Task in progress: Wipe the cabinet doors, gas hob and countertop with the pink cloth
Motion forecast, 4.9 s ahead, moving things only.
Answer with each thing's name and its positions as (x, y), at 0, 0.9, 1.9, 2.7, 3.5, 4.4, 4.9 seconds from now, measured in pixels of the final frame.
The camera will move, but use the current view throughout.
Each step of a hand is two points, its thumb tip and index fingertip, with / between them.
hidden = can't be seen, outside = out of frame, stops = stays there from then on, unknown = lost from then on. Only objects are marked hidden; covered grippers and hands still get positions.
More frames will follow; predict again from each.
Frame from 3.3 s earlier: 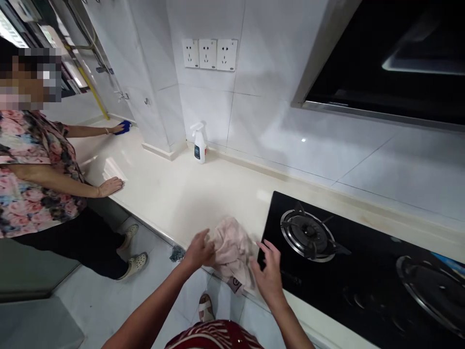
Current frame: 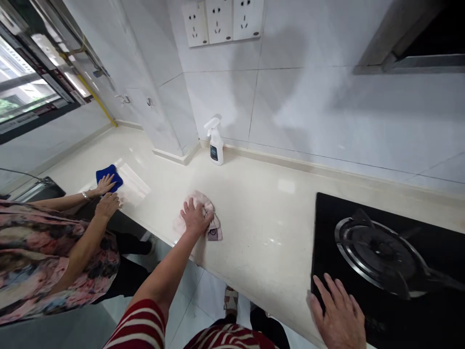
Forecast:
pink cloth: (202, 215) (235, 229) (325, 205) (321, 278) (314, 284) (387, 315) (446, 296)
left hand: (211, 214)/(202, 207) (243, 233)/(242, 224) (344, 216)/(343, 207) (283, 257)/(289, 242) (259, 245)/(260, 236) (256, 242)/(258, 235) (255, 243)/(259, 235)
right hand: (311, 299)/(315, 279) (311, 287)/(311, 270) (347, 303)/(343, 286) (299, 270)/(315, 258) (293, 281)/(315, 272) (396, 312)/(401, 292) outside/(460, 269)

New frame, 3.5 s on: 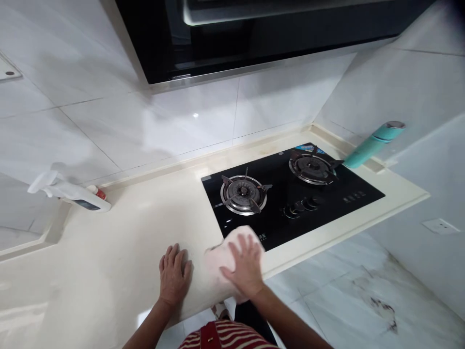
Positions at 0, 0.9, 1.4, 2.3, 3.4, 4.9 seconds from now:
pink cloth: (232, 254) (266, 233) (275, 199) (214, 182) (210, 194) (235, 172)
right hand: (222, 266)/(229, 244) (267, 228)/(263, 214) (276, 186)/(271, 182) (212, 181)/(210, 176) (213, 198)/(204, 194) (231, 176)/(228, 174)

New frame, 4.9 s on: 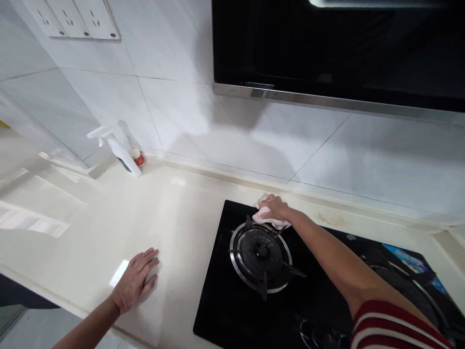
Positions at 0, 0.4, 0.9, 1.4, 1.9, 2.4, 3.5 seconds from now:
pink cloth: (269, 214) (302, 236) (321, 284) (290, 318) (172, 303) outside (142, 291)
left hand: (153, 274)/(159, 264) (154, 274)/(160, 263) (156, 273)/(160, 261) (156, 274)/(162, 262) (150, 272)/(158, 262) (119, 300)/(127, 292) (160, 308)/(166, 287)
right hand: (261, 217)/(259, 211) (292, 230)/(294, 226) (303, 282)/(305, 273) (266, 314)/(268, 303) (141, 316)/(150, 301) outside (190, 310)/(196, 292)

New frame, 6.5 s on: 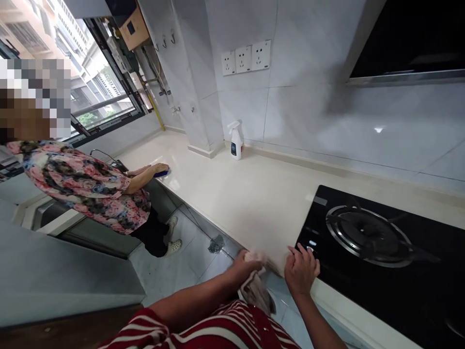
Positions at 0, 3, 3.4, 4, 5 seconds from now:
pink cloth: (254, 281) (305, 201) stops
white spray bottle: (235, 142) (242, 151) (266, 166) (337, 189) outside
left hand: (261, 262)/(255, 255) (248, 159)/(243, 154) (270, 185)/(270, 176) (309, 210)/(319, 193) outside

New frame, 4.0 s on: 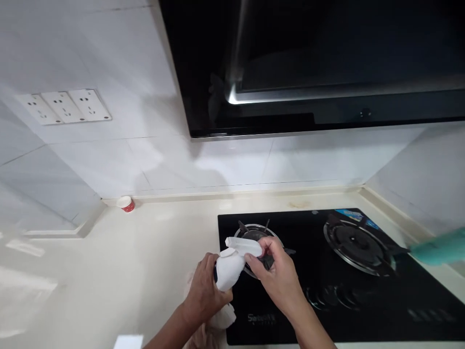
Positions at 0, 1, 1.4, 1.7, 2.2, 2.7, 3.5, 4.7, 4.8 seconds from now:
white spray bottle: (232, 264) (389, 258) (384, 222) (365, 213) (357, 210) (377, 208) (360, 213) (367, 229) (371, 230)
left hand: (223, 288)/(222, 261) (335, 293)/(335, 265) (346, 259)/(336, 242) (336, 248)/(325, 236) (335, 246)/(319, 236) (343, 257)/(336, 243) (331, 263)/(324, 245) (344, 290)/(337, 255) (350, 294)/(338, 255)
right hand: (247, 254)/(256, 257) (337, 236)/(328, 226) (336, 206)/(333, 206) (328, 199)/(326, 201) (322, 200)/(319, 203) (337, 209)/(336, 209) (322, 214)/(323, 217) (331, 230)/(328, 230) (336, 233)/(331, 234)

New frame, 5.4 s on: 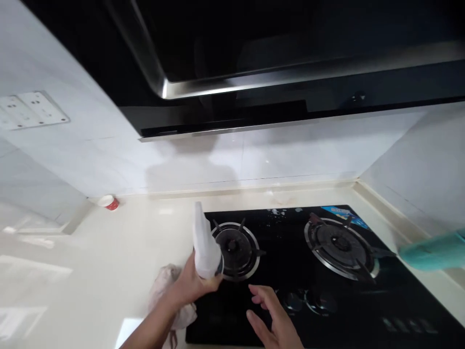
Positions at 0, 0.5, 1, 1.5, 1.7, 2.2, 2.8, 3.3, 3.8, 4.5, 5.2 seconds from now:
pink cloth: (170, 296) (166, 309) (170, 299) (150, 316) (143, 326) (140, 334) (144, 327) (132, 325) (134, 293) (154, 298) (156, 306)
white spray bottle: (206, 248) (88, 262) (84, 248) (80, 236) stops
left hand: (220, 276)/(215, 252) (112, 273)/(103, 266) unknown
right hand: (251, 309)/(249, 287) outside/(156, 313) (169, 323)/(158, 304) (156, 308)/(163, 310) (154, 310)/(166, 294) (144, 319)/(154, 310) (153, 309)/(159, 312) (171, 305)/(178, 320) (172, 295)/(176, 288) (163, 320)/(158, 300) (155, 298)/(168, 280)

